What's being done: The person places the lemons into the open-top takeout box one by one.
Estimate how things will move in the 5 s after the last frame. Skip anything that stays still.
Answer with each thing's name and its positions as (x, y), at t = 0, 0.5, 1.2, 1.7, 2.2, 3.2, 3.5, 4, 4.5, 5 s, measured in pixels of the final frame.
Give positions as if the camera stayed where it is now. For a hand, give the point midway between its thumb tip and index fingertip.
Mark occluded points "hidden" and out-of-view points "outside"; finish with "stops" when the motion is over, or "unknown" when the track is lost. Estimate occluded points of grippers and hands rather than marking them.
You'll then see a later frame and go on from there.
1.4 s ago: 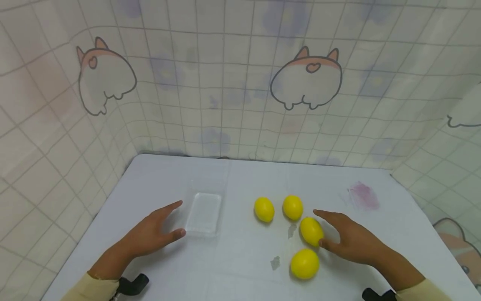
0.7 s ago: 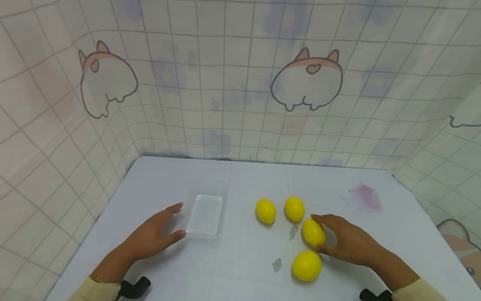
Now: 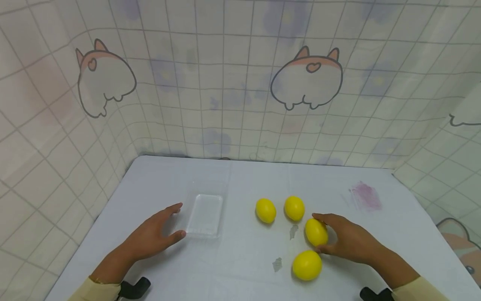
yellow lemon: (316, 232) (316, 231) (307, 218) (291, 213) (275, 211) (252, 209) (245, 209) (233, 207) (220, 210) (209, 212)
right hand: (310, 229) (309, 228) (301, 215) (285, 210) (270, 208) (248, 207) (241, 207) (229, 205) (217, 207) (206, 209)

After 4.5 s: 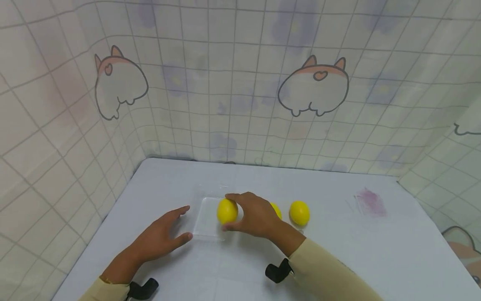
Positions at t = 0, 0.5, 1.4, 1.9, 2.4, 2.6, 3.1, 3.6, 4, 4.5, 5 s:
yellow lemon: (227, 212) (216, 214) (205, 216) (201, 219) stops
right hand: (224, 209) (213, 211) (202, 212) (200, 214) (199, 216) (200, 214) (207, 210) (232, 204) (250, 207) (265, 209) (269, 209)

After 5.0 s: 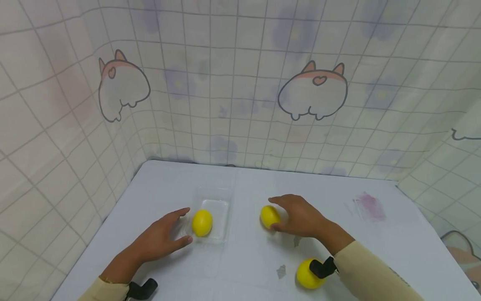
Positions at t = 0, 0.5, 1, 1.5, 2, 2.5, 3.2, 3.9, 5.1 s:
yellow lemon: (299, 215) (299, 215) (299, 215) (299, 216) (299, 217) (299, 216) (287, 206) (267, 205) (238, 210)

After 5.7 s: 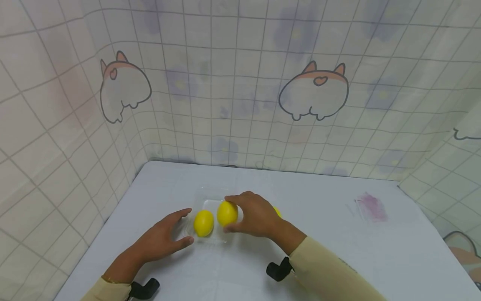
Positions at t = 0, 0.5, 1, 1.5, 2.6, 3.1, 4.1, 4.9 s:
yellow lemon: (228, 214) (221, 218) (220, 222) stops
right hand: (225, 211) (218, 215) (217, 218) (218, 218) (219, 219) (232, 214) (273, 221) (292, 241)

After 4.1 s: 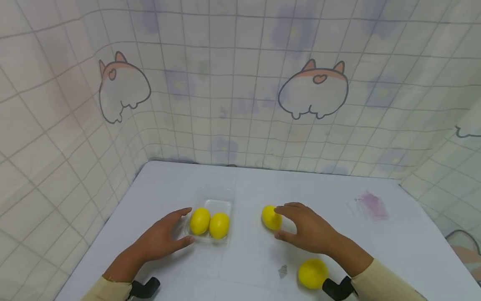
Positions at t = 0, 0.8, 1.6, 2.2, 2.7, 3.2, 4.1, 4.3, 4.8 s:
yellow lemon: (313, 273) (313, 273) (313, 273) (313, 265) (311, 263) (309, 263) (303, 252) (301, 248) (297, 236)
right hand: (272, 220) (291, 241) (305, 258) (306, 257) (303, 259) (302, 260) (297, 248) (296, 243) (292, 231)

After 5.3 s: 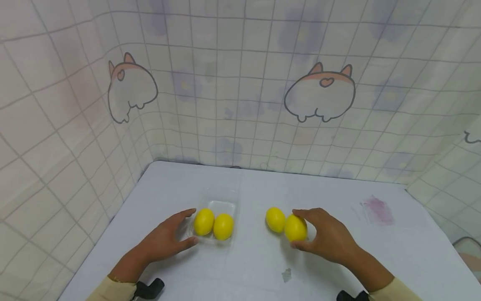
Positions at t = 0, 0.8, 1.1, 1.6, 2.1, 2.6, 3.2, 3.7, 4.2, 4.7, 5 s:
yellow lemon: (295, 229) (282, 218) (276, 215) (266, 209) (256, 207) (252, 204) (241, 200) (235, 199) (227, 198) (223, 198) (219, 198)
right hand: (289, 225) (276, 214) (271, 211) (261, 206) (251, 204) (247, 201) (237, 198) (231, 196) (223, 197) (218, 195) (216, 195)

